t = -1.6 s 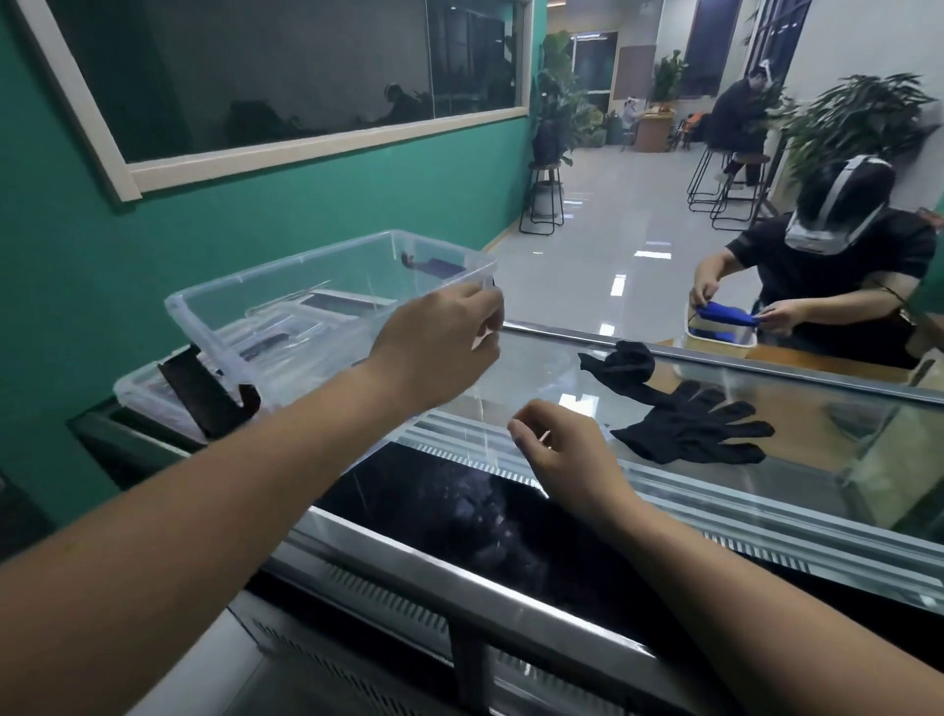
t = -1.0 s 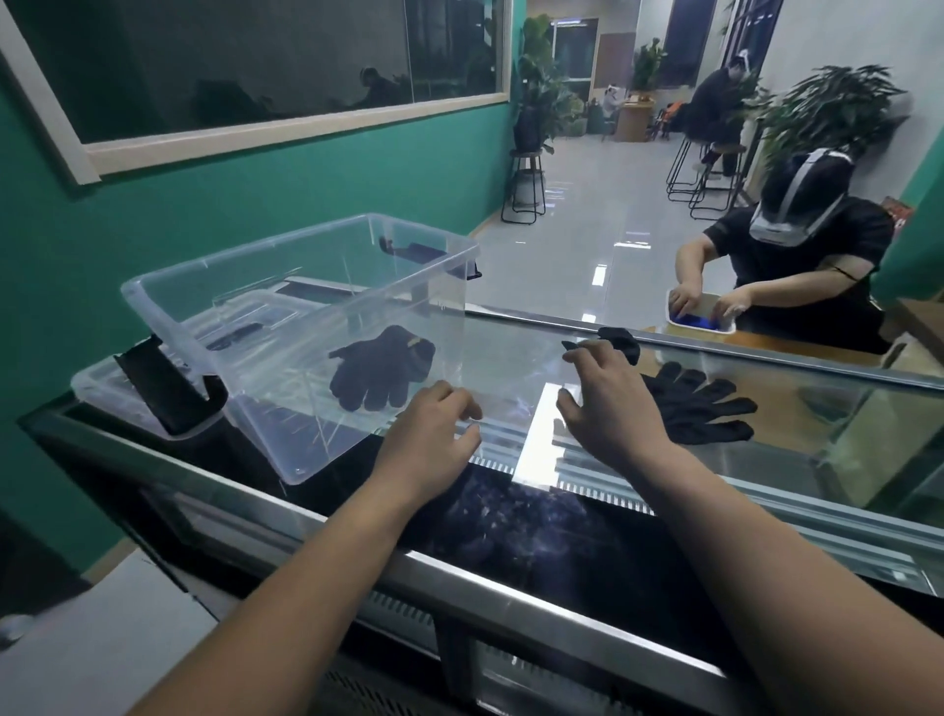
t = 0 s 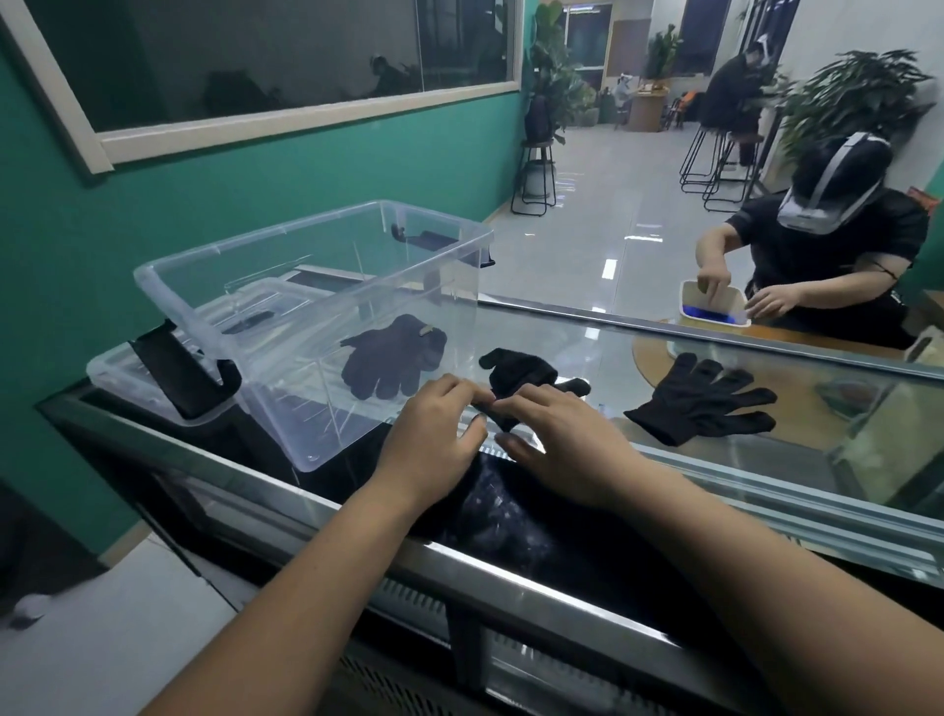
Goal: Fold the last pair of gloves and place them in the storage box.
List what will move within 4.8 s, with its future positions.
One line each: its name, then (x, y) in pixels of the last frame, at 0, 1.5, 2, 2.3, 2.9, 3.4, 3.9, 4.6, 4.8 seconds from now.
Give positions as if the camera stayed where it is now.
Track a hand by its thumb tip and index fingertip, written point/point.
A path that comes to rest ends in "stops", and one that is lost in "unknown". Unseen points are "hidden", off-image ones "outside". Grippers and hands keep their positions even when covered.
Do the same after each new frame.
black knit glove: (524, 378) (519, 444) (516, 467) (529, 473) (531, 541) stops
black knit glove: (696, 402) (696, 402) (719, 402) (633, 396) (551, 416) (519, 418) (518, 458) (527, 462) (530, 460)
left hand: (478, 415)/(490, 403) (503, 474)/(507, 462) (503, 486)/(505, 486) (510, 496)/(519, 492) (528, 434)/(526, 417) (505, 403)/(499, 393) (532, 497)/(530, 485) (524, 516)/(528, 507) (522, 516)/(527, 509)
right hand: (499, 438)/(492, 413) (621, 421)/(633, 398) (641, 426)/(645, 432) (593, 418)/(594, 420) (551, 420)/(559, 423) (575, 356)/(497, 428) (563, 344)/(498, 401) (567, 351)/(511, 399) (569, 351)/(517, 399)

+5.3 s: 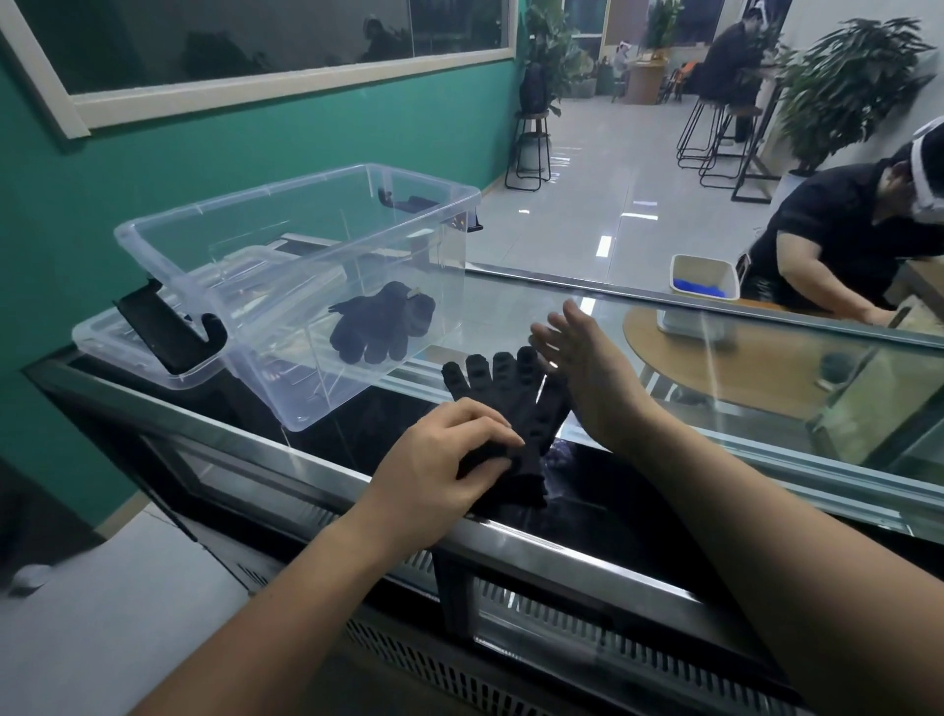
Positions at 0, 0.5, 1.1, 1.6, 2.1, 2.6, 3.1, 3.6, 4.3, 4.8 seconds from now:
black knit glove: (512, 434) (509, 438) (514, 439) (512, 431) (512, 428) (508, 426) (498, 420) (503, 416) (498, 417) (504, 434)
left hand: (502, 459)/(515, 441) (502, 452)/(522, 422) (502, 448)/(523, 421) (533, 489)/(530, 452) (533, 491)/(530, 456) (517, 489)/(509, 462) (513, 472)/(505, 450) (492, 424)/(482, 422) (513, 448)/(498, 430) (486, 421)/(486, 427)
right hand: (559, 303)/(540, 313) (538, 385)/(547, 367) (562, 388)/(564, 355) (532, 355)/(539, 356) (540, 359)/(543, 363) (544, 417)/(537, 409) (528, 465)/(519, 448) (524, 429)/(537, 420) (528, 435)/(524, 427) (530, 438)/(523, 411)

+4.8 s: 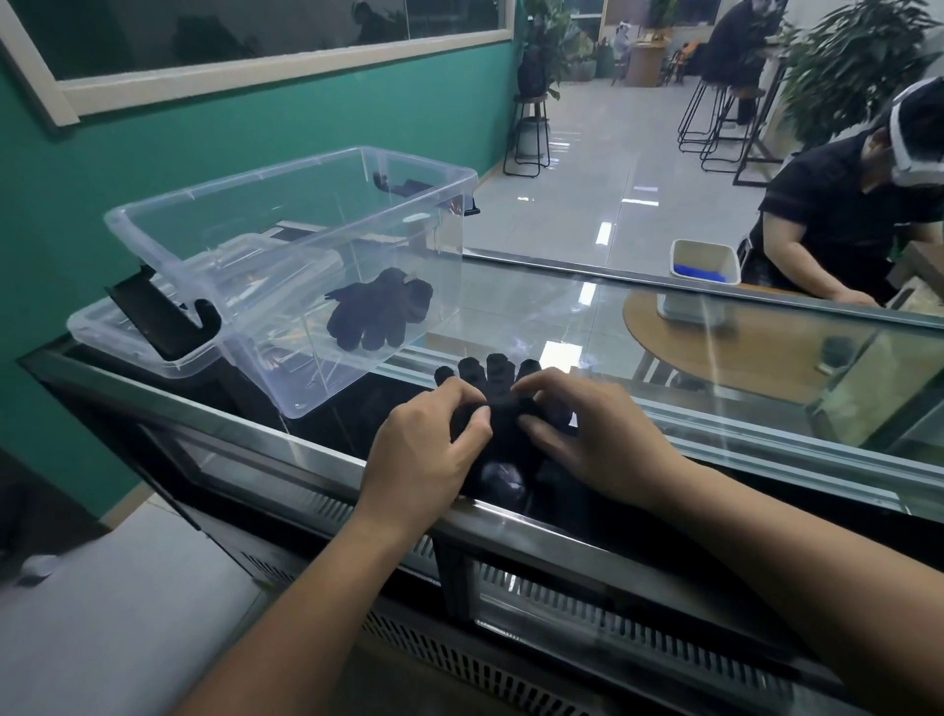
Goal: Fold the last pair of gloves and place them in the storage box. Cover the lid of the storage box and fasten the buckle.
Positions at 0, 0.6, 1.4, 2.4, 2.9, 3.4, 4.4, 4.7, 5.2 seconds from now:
black knit glove: (501, 418) (501, 422) (499, 424) (499, 424) (504, 422) (468, 291) hidden hidden hidden
black knit glove: (500, 410) (501, 417) (499, 419) (499, 418) (504, 417) (473, 291) (350, 312) stops
clear plastic storage box: (301, 273) (301, 273) (301, 273) (301, 273) (301, 273) (301, 273) (301, 273) (306, 280) (331, 282)
left hand: (484, 406)/(484, 412) (474, 401)/(465, 412) (477, 427)/(488, 404) (452, 419)/(485, 403) (476, 437)/(491, 392) (405, 288)/(425, 260) (263, 208)/(269, 191) (222, 194)/(212, 178) (203, 200)/(203, 201)
right hand: (529, 422)/(521, 395) (529, 417)/(538, 412) (531, 431)/(524, 406) (533, 407)/(534, 405) (529, 428)/(523, 402) (484, 306)/(470, 278) (333, 197)/(348, 210) (348, 187)/(364, 212) (395, 180)/(410, 227)

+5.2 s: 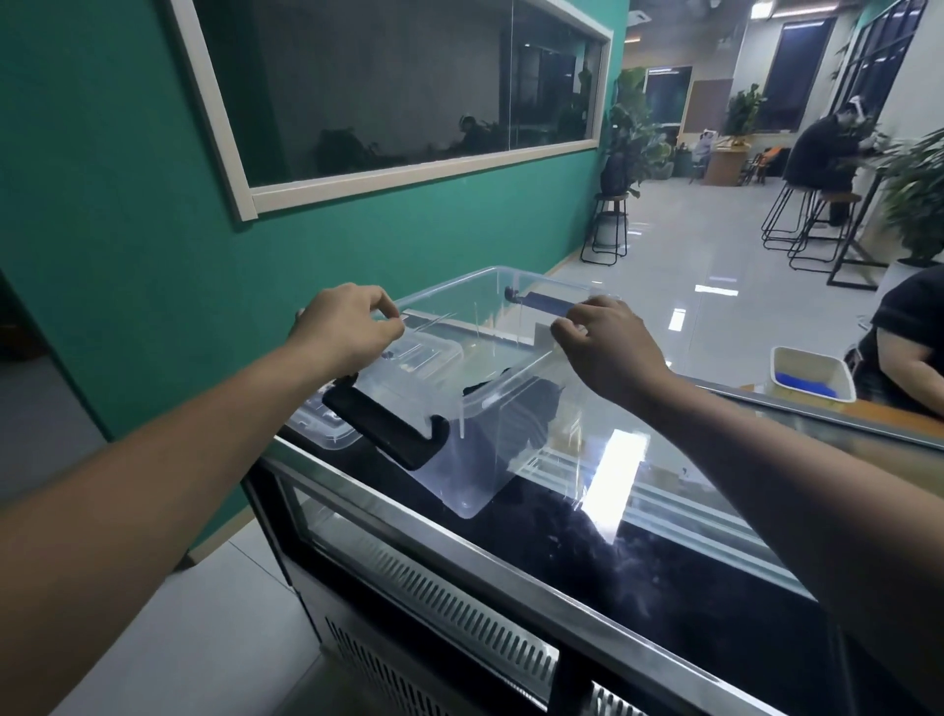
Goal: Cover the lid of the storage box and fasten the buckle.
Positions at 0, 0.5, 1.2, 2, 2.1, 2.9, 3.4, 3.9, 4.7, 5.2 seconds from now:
clear plastic lid with black handle: (381, 376) (381, 376) (381, 376) (355, 367) (357, 365) (301, 279) (382, 242) (502, 291) (494, 312) (497, 312)
left hand: (401, 317)/(397, 316) (324, 327)/(338, 346) (338, 462)/(342, 442) (354, 376)/(343, 369) (358, 375)/(347, 370) (302, 277)/(283, 282) (378, 232)/(357, 241) (504, 277)/(481, 286) (500, 307)/(479, 302) (501, 304)/(482, 298)
right hand: (563, 315)/(565, 351) (485, 314)/(490, 322) (245, 366)/(269, 367) (358, 285)/(362, 291) (365, 283)/(368, 289) (383, 276)/(392, 283) (486, 201)/(465, 224) (599, 266)/(606, 281) (586, 296)/(602, 302) (576, 303)/(594, 323)

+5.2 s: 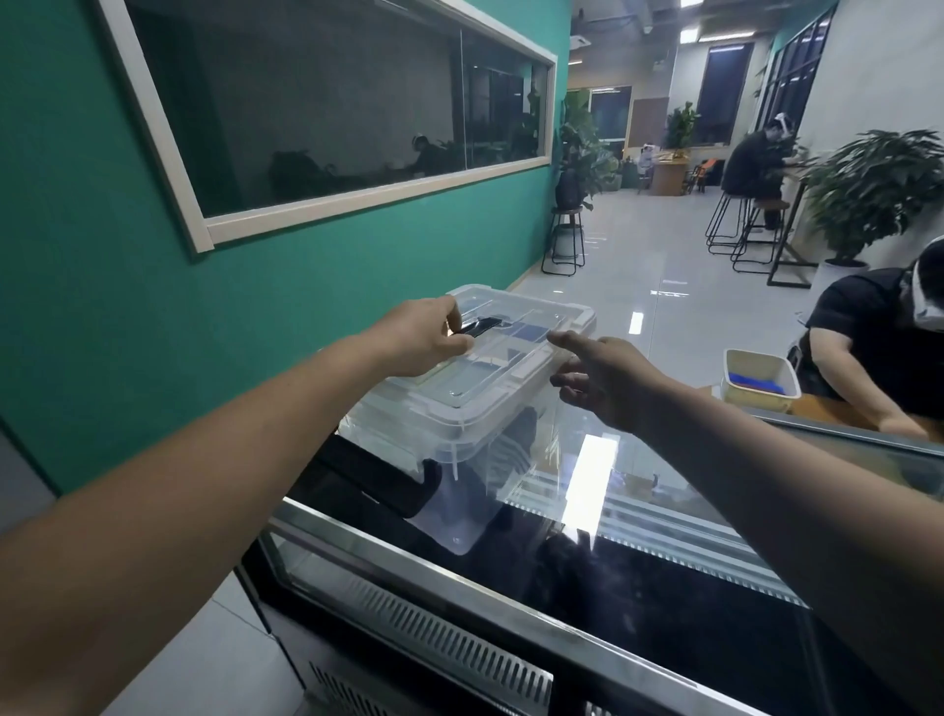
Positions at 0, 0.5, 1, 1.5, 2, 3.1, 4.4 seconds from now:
clear plastic lid with black handle: (469, 344) (459, 344) (449, 352) (451, 353) (436, 357) stops
left hand: (473, 337)/(454, 332) (372, 318)/(364, 311) (332, 359)/(334, 374) (334, 334)/(323, 358) (339, 309)/(306, 353) (321, 356)/(335, 353) (403, 342)/(389, 324)
right hand: (544, 334)/(562, 350) (555, 323)/(611, 311) (546, 323)/(564, 325) (549, 334)/(576, 340) (521, 359)/(568, 358) (550, 319)/(540, 333) (473, 353)/(480, 324)

